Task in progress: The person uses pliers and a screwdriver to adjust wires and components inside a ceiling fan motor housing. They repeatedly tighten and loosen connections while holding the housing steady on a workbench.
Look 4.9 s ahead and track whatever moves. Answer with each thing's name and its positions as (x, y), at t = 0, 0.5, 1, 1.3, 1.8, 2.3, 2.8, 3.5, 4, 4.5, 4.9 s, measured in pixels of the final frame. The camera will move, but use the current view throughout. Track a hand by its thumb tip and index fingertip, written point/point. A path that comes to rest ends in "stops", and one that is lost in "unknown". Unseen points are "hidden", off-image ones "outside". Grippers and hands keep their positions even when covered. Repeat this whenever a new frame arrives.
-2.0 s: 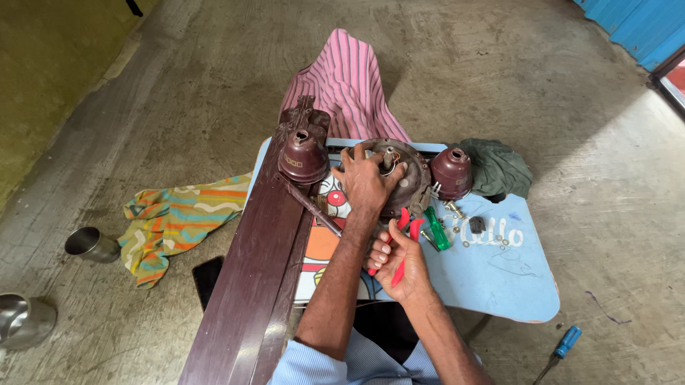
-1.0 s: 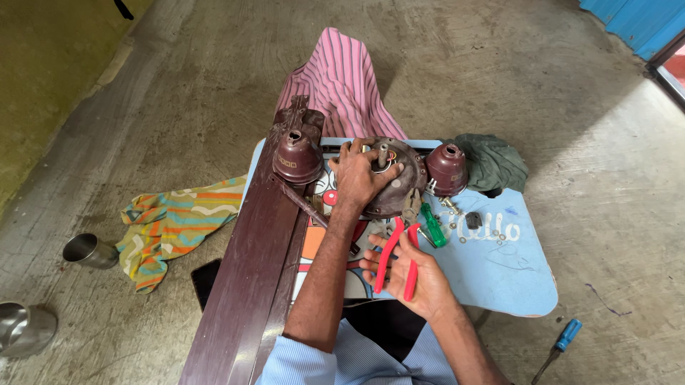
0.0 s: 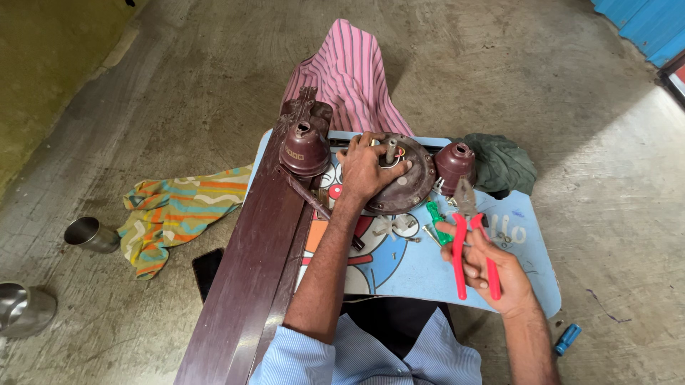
red-handled pliers: (469, 224) (466, 231) (418, 243) (412, 237) (415, 238) (418, 238) (421, 230) (418, 224) stops
right hand: (480, 224)/(441, 226) (471, 244)/(452, 244) (439, 246)/(398, 247) (419, 243)/(392, 239) (431, 244)/(400, 238) (434, 242)/(398, 242) (433, 239)/(404, 228) (425, 232)/(401, 223) (421, 231)/(398, 220) stops

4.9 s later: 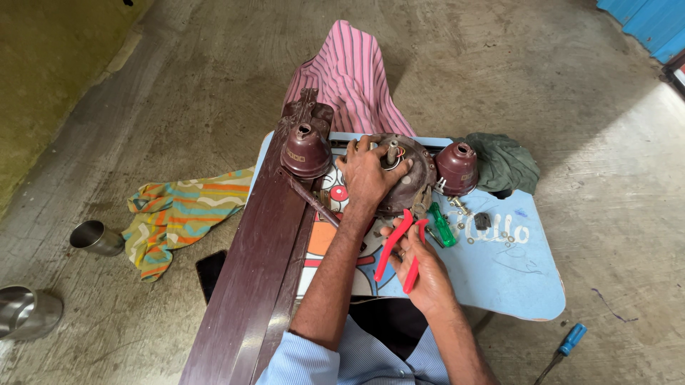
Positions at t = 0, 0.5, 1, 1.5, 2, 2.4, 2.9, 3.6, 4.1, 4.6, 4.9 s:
right hand: (418, 227)/(397, 223) (416, 225)/(396, 211) (414, 226)/(395, 214) (413, 226)/(394, 215) (412, 227)/(394, 216) (413, 221)/(388, 228) (415, 216)/(387, 232) (408, 225)/(372, 228) (402, 229)/(378, 228) stops

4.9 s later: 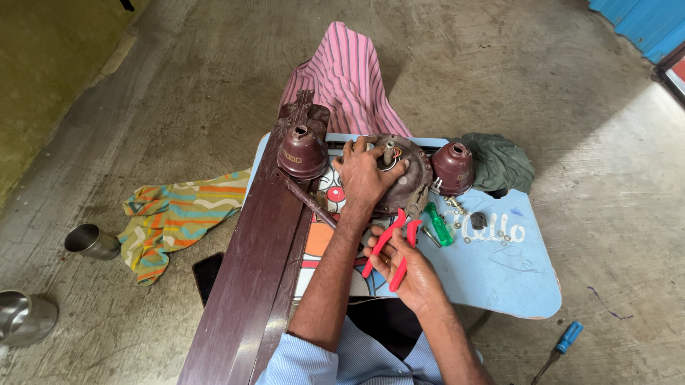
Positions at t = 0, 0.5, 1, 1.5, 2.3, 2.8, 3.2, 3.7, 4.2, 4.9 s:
red-handled pliers: (408, 220) (410, 221) (409, 222) (407, 225) (454, 207) (445, 197) (445, 215) stops
green-handled screwdriver with yellow shaft: (435, 216) (435, 216) (435, 216) (435, 216) (435, 216) (435, 216) (435, 216) (429, 226) (426, 231) (486, 188)
left hand: (406, 167)/(386, 153) (405, 168)/(386, 153) (405, 170)/(386, 153) (406, 170)/(388, 156) (406, 166)/(386, 154) (407, 169)/(389, 155) (406, 167)/(385, 152) (400, 180)/(387, 134) (337, 163)/(338, 143) (363, 180)/(371, 165)
right hand: (398, 230)/(375, 232) (406, 226)/(381, 233) (396, 224)/(386, 238) (395, 229)/(391, 248) (441, 230)/(444, 215) (442, 219)/(453, 190) (433, 233)/(441, 220) (427, 244)/(433, 227) (420, 251)/(428, 220) (501, 179)/(509, 164)

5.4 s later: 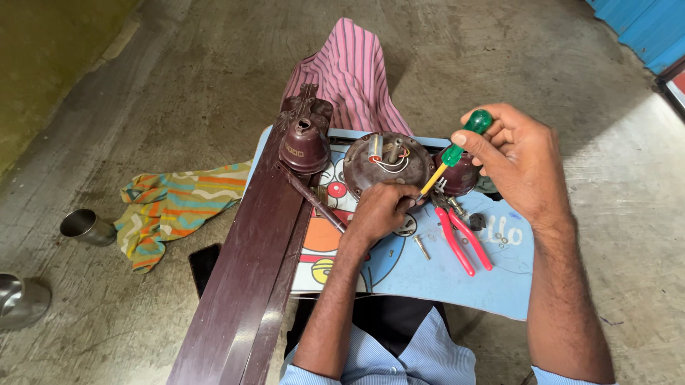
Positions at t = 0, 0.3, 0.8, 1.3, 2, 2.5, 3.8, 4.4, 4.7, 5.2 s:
green-handled screwdriver with yellow shaft: (451, 156) (450, 156) (449, 157) (446, 161) (441, 170) (439, 172) (436, 170) (436, 172) (454, 165) (445, 164)
left hand: (411, 205)/(420, 198) (406, 206)/(418, 191) (407, 219)/(415, 194) (413, 213)/(414, 193) (411, 209)/(410, 197) (414, 210)/(415, 198) (413, 207)/(416, 193) (407, 212)/(416, 197) (407, 211)/(413, 189) (410, 208)/(411, 189)
right hand: (457, 137)/(464, 124) (457, 133)/(468, 121) (451, 123)/(476, 127) (452, 115)/(483, 144) (477, 113)/(461, 143) (472, 103)/(451, 143) (449, 106)/(454, 145) (450, 107)/(451, 145) (499, 96)/(486, 139) (491, 100)/(470, 135)

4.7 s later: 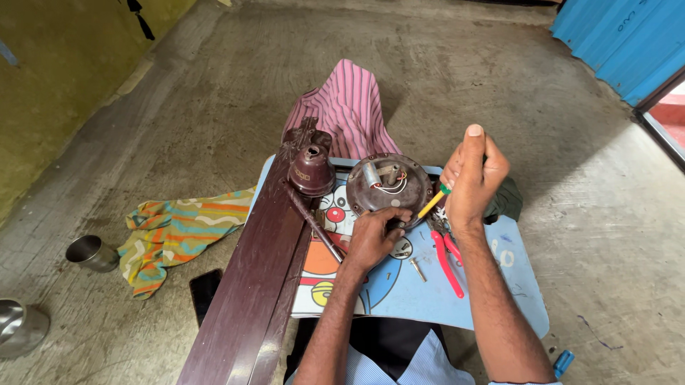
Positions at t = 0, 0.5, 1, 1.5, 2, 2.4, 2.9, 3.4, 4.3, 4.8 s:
green-handled screwdriver with yellow shaft: (444, 189) (436, 189) (423, 199) (421, 201) (411, 209) (408, 211) (410, 212) (423, 198) stops
right hand: (479, 128)/(471, 166) (473, 132)/(457, 163) (456, 138)/(444, 162) (456, 138)/(442, 162) (441, 135)/(437, 159) (432, 137)/(429, 156) (431, 140)/(429, 157) (442, 140)/(439, 162) (453, 141)/(445, 168) (441, 149)/(434, 173)

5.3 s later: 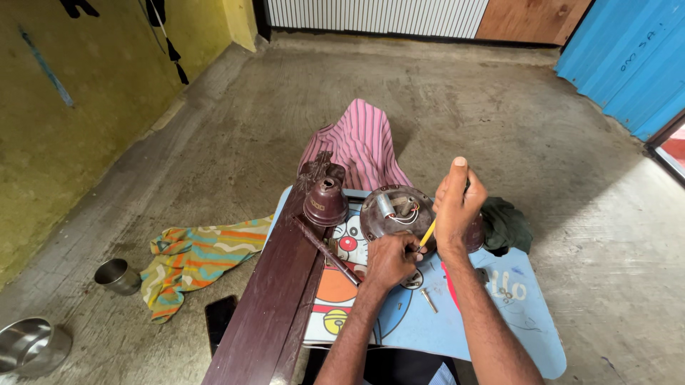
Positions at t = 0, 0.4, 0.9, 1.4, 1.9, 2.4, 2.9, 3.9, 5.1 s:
left hand: (417, 257)/(420, 249) (422, 257)/(422, 249) (425, 258)/(424, 248) (424, 260)/(427, 252) (423, 257)/(425, 251) (427, 256)/(429, 249) stops
right hand: (461, 161)/(453, 192) (470, 160)/(461, 188) (479, 168)/(466, 199) (472, 169)/(460, 199) (442, 168)/(442, 196) (446, 169)/(450, 197) (467, 163)/(457, 197) (453, 169)/(460, 195) (454, 174)/(465, 197)

